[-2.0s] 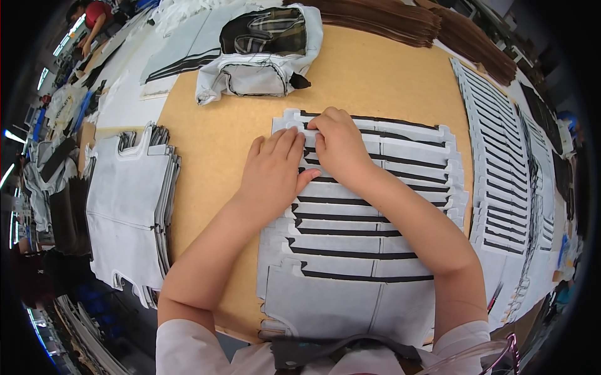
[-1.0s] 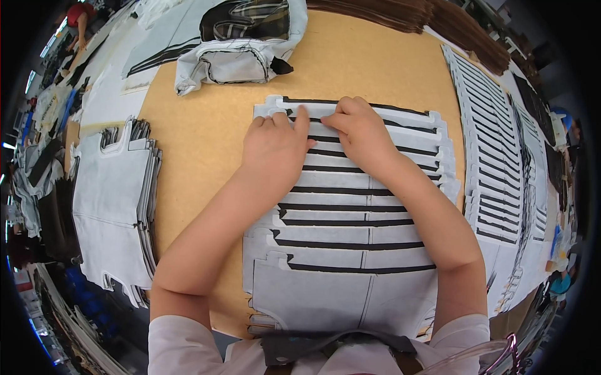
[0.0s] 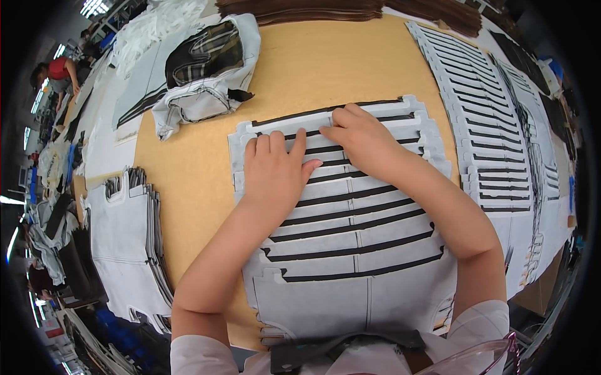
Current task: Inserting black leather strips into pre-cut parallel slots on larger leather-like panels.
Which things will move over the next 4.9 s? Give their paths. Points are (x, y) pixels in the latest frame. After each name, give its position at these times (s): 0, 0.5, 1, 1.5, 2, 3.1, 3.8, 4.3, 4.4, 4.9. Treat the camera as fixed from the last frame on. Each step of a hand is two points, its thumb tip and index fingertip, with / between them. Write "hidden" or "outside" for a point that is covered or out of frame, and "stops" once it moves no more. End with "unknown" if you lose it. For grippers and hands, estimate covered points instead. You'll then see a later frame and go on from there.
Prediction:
left hand: (313, 164)/(298, 134) (326, 154)/(319, 134) (336, 156)/(325, 129) (343, 148)/(340, 136) (348, 143)/(349, 132) (351, 144)/(359, 127) (264, 170)/(251, 138) (277, 160)/(258, 134) (270, 158)/(256, 134) (243, 149)/(252, 126)
right hand: (347, 143)/(328, 135) (354, 144)/(345, 142) (354, 135)/(335, 123) (367, 132)/(362, 128) (402, 137)/(387, 128) (412, 148)/(399, 135) (355, 186)/(362, 138) (278, 135)/(286, 124) (268, 132)/(267, 123) (281, 135)/(272, 128)

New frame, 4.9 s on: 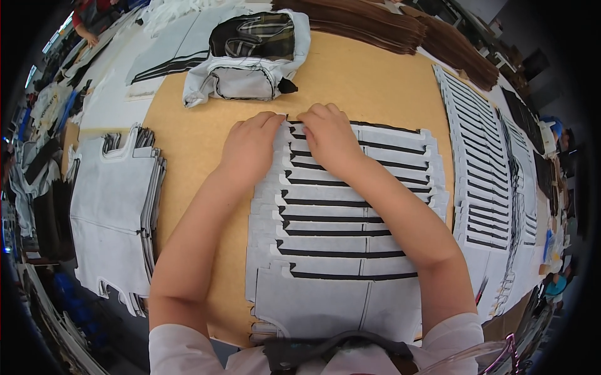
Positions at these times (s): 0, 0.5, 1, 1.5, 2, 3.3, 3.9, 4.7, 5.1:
left hand: (267, 137)/(281, 118) (286, 136)/(295, 117) (301, 144)/(293, 125) (310, 143)/(301, 120) (323, 142)/(312, 121) (346, 139)/(345, 130) (356, 144)/(358, 125) (365, 145)/(361, 130) (366, 146)/(368, 128)
right hand: (306, 134)/(298, 125) (318, 126)/(309, 123) (336, 135)/(318, 128) (337, 134)/(320, 125) (341, 133)/(327, 128) (363, 136)/(353, 135) (380, 134)/(371, 131) (407, 144)/(397, 136) (415, 145)/(407, 140)

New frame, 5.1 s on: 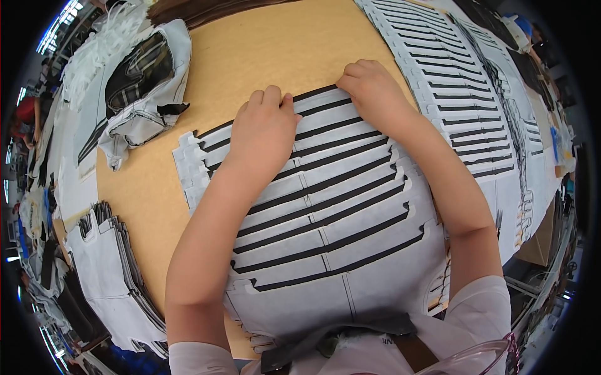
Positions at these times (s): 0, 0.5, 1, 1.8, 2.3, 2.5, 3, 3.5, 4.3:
right hand: (356, 90)/(343, 88) (361, 92)/(349, 87) (362, 94)/(351, 83) (284, 118)/(265, 101) (243, 150)/(228, 123) (255, 198)/(246, 179) (330, 255)/(336, 249) (331, 241)/(338, 226) (293, 210)/(315, 184)

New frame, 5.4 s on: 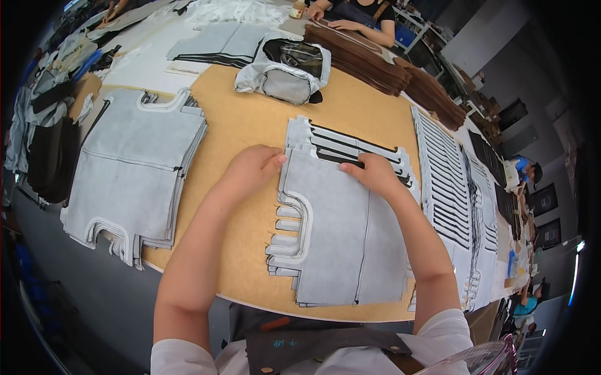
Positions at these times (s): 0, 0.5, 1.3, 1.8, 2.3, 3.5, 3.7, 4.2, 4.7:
batch of grey panels with black edge strips: (346, 214) (348, 210) (352, 200) (350, 188) (352, 224) (147, 150) stops
left hand: (282, 159)/(279, 153) (282, 159)/(279, 154) (283, 160)/(280, 155) (284, 159)/(280, 153) (296, 165)/(272, 131) (113, 179)/(78, 172) (241, 164)/(224, 129) (300, 185)/(304, 164) (401, 189)/(404, 176)
right hand: (341, 167)/(360, 172) (345, 157)/(364, 162) (341, 150)/(358, 148) (345, 133)/(361, 134) (335, 177)/(347, 165) (439, 227)/(441, 220) (438, 212)/(439, 204) (428, 204)/(433, 194) (439, 287)/(444, 285)

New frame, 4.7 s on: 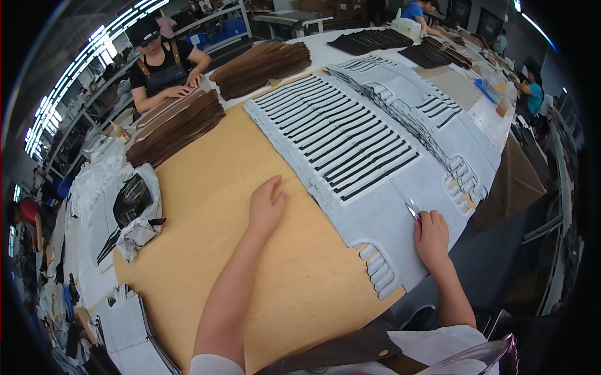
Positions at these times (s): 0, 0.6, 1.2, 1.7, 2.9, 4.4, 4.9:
red-handled thread snips: (413, 212) (411, 214) (409, 213) (409, 214) (350, 176) (328, 186) (328, 187)
left hand: (286, 195)/(280, 179) (279, 152)/(271, 147) (285, 150)/(276, 145) (282, 148)/(276, 147) (317, 180)/(307, 150) (310, 173)/(285, 141) (306, 171)/(294, 151)
right hand: (418, 225)/(422, 218) (417, 227)/(417, 219) (417, 227)/(416, 219) (416, 227)/(416, 218) (347, 181)/(348, 182) (338, 190)/(335, 183) (339, 190)/(335, 183)

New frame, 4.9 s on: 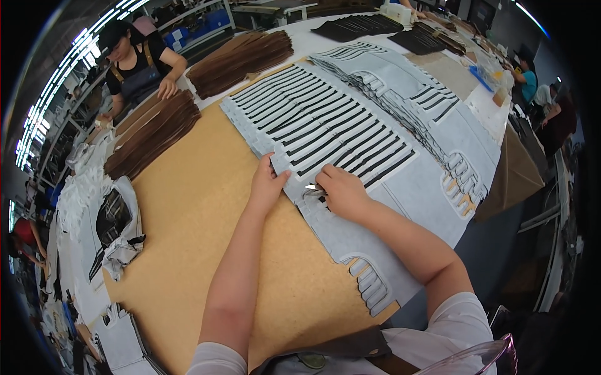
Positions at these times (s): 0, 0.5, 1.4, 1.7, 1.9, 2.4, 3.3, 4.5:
red-handled thread snips: (315, 191) (321, 184) (329, 184) (324, 179) (326, 183) (323, 159) (309, 147) (301, 148)
left hand: (290, 173)/(276, 151) (281, 164)/(270, 147) (297, 179)/(271, 143) (300, 184)/(267, 140) (299, 180)/(265, 141) (285, 170)/(273, 145) (286, 159)/(286, 153) (252, 134)/(238, 122)
right hand: (327, 194)/(322, 186) (331, 190)/(322, 179) (340, 187)/(329, 184) (337, 186)/(322, 177) (335, 187)/(324, 180) (323, 165)/(312, 159) (312, 150)/(306, 148) (305, 152)/(299, 149)

